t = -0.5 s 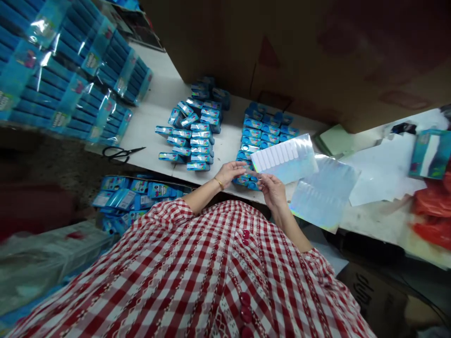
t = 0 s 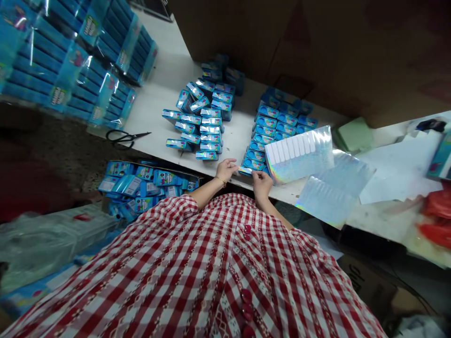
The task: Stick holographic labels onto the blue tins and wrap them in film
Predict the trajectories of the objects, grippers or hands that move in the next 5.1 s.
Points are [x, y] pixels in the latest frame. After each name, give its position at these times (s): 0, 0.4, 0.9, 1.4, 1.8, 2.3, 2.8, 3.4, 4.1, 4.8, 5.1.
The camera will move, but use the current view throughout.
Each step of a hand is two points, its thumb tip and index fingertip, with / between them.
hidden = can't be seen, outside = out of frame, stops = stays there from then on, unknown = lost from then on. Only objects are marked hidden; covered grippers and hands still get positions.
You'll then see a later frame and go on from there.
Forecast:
holographic label sheet with white backing: [300, 155] [300, 155] [299, 155] [287, 159] [305, 157] [300, 153] [300, 153] [300, 153] [300, 153] [304, 153] [294, 156]
holographic label strip: hidden hidden hidden hidden [341, 144] [266, 154] [248, 166] [251, 163] [249, 163] hidden hidden
left hand: [239, 167]/[236, 161] [239, 168]/[237, 162] [277, 147]/[275, 139] [294, 139]/[294, 142] [295, 138]/[298, 138] [260, 148]/[257, 148] [240, 148]/[241, 157] [246, 163]/[245, 156] [244, 159]/[243, 159] [275, 143]/[276, 137] [300, 137]/[297, 137]
right hand: [254, 171]/[253, 173] [255, 173]/[255, 172] [303, 158]/[298, 149] [316, 140]/[309, 133] [342, 146]/[337, 150] [278, 162]/[278, 163] [256, 166]/[254, 169] [259, 166]/[258, 169] [256, 163]/[255, 166] [300, 156]/[294, 149] [323, 133]/[318, 127]

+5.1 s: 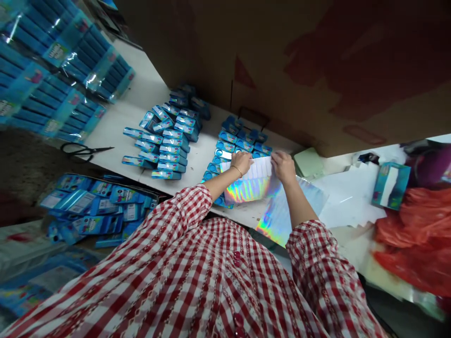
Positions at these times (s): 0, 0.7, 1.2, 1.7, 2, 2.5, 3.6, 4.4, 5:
holographic label strip: hidden [280, 177] [249, 179] [209, 171] [210, 174] [212, 176] hidden hidden hidden
holographic label strip: hidden hidden hidden hidden hidden hidden [272, 169] [220, 166] [227, 129]
left hand: [254, 162]/[252, 162] [258, 165]/[258, 167] [242, 170]/[245, 169] [202, 168]/[202, 164] [204, 170]/[204, 166] [203, 167]/[206, 164] [264, 166]/[263, 171] [217, 159]/[216, 155] [220, 125]/[219, 119]
right hand: [274, 160]/[271, 154] [281, 181]/[278, 180] [255, 183]/[256, 184] [216, 172]/[216, 175] [217, 175]/[217, 177] [219, 186]/[216, 178] [281, 175]/[277, 175] [226, 163]/[228, 164] [236, 128]/[235, 130]

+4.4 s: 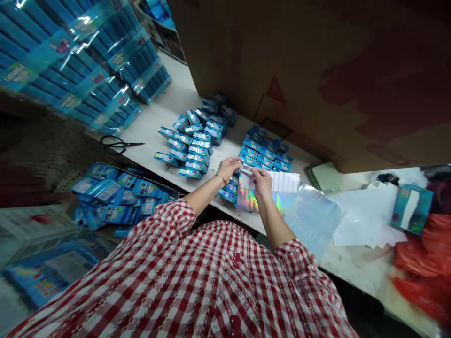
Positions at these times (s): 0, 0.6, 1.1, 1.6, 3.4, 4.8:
holographic label sheet with white backing: [268, 192] [268, 192] [268, 192] [268, 192] [248, 204] [199, 240]
holographic label strip: [246, 171] [252, 137] [255, 129] [256, 130] hidden hidden
left hand: [243, 163]/[242, 160] [246, 133]/[245, 128] [250, 126]/[252, 122] [250, 131]/[256, 129] [218, 205]/[210, 190] [185, 268]/[182, 258]
right hand: [254, 168]/[254, 169] [263, 137]/[260, 138] [264, 132]/[262, 134] [263, 137]/[261, 133] [269, 208]/[268, 201] [202, 245]/[200, 236]

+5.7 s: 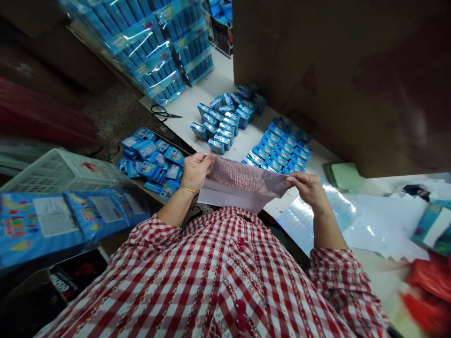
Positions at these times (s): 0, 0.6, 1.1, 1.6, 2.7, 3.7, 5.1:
holographic label sheet with white backing: [244, 184] [297, 199] [298, 198] [291, 185] stops
holographic label strip: hidden hidden hidden [271, 161] [254, 152] [254, 152] hidden
left hand: [215, 155]/[214, 162] [282, 170]/[278, 176] [284, 171]/[282, 174] unknown
right hand: [287, 179]/[285, 181] [326, 172]/[323, 168] [283, 178]/[277, 172] [274, 171]/[272, 173] [259, 151]/[257, 154] [255, 161]/[255, 154] [290, 146]/[288, 150]

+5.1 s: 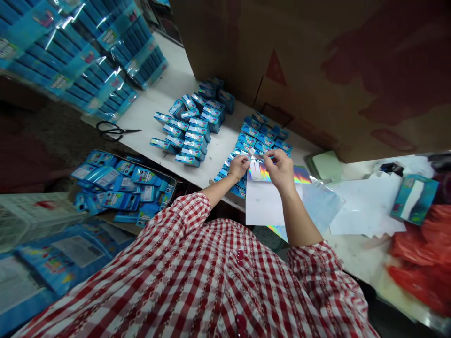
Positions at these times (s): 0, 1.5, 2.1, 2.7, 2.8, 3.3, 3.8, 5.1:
holographic label strip: [256, 158] [245, 155] hidden hidden hidden hidden hidden hidden
holographic label strip: hidden hidden hidden hidden hidden [271, 157] [242, 146] [239, 150]
left hand: [249, 160]/[250, 161] [238, 146]/[242, 146] [257, 168]/[261, 154] [262, 164]/[259, 167] [261, 163]/[258, 166] [261, 159]/[260, 158] [238, 142]/[237, 142] [231, 145]/[234, 143]
right hand: [264, 157]/[263, 160] [262, 158]/[257, 149] [271, 166]/[270, 160] [269, 168]/[269, 162] [268, 169]/[267, 162] [281, 154]/[280, 156] [249, 147]/[250, 149] [246, 153]/[243, 147]

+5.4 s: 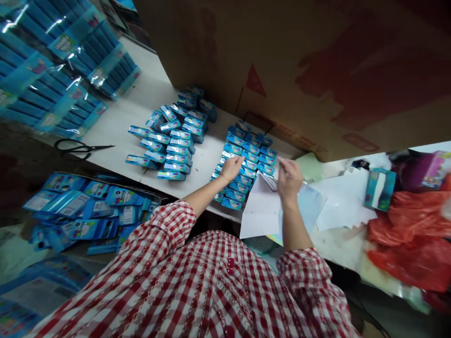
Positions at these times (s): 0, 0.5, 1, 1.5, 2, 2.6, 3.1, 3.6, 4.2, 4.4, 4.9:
holographic label sheet with white backing: [262, 206] [268, 208] [269, 209] [266, 208] [266, 208] [266, 208] [266, 208] [266, 208] [277, 217] [281, 227] [283, 218]
holographic label strip: hidden hidden [270, 188] [240, 159] [227, 148] [228, 147] [229, 147] [234, 148] hidden hidden hidden
left hand: [243, 159]/[244, 164] [263, 182]/[264, 178] [249, 177]/[251, 175] [232, 153]/[231, 153] [217, 144]/[219, 143] [222, 137]/[223, 143] [224, 145]/[223, 141] [224, 148]/[228, 146] [271, 197]/[270, 199] [271, 213]/[270, 206] [268, 199]/[267, 201]
right hand: [278, 166]/[273, 156] [270, 184]/[266, 178] [274, 188]/[270, 188] [246, 158]/[248, 160] [232, 147]/[234, 150] [233, 145]/[233, 148] [235, 147]/[235, 149] [247, 153]/[242, 149] [270, 200]/[267, 193] [274, 205]/[271, 206] [279, 200]/[269, 190]

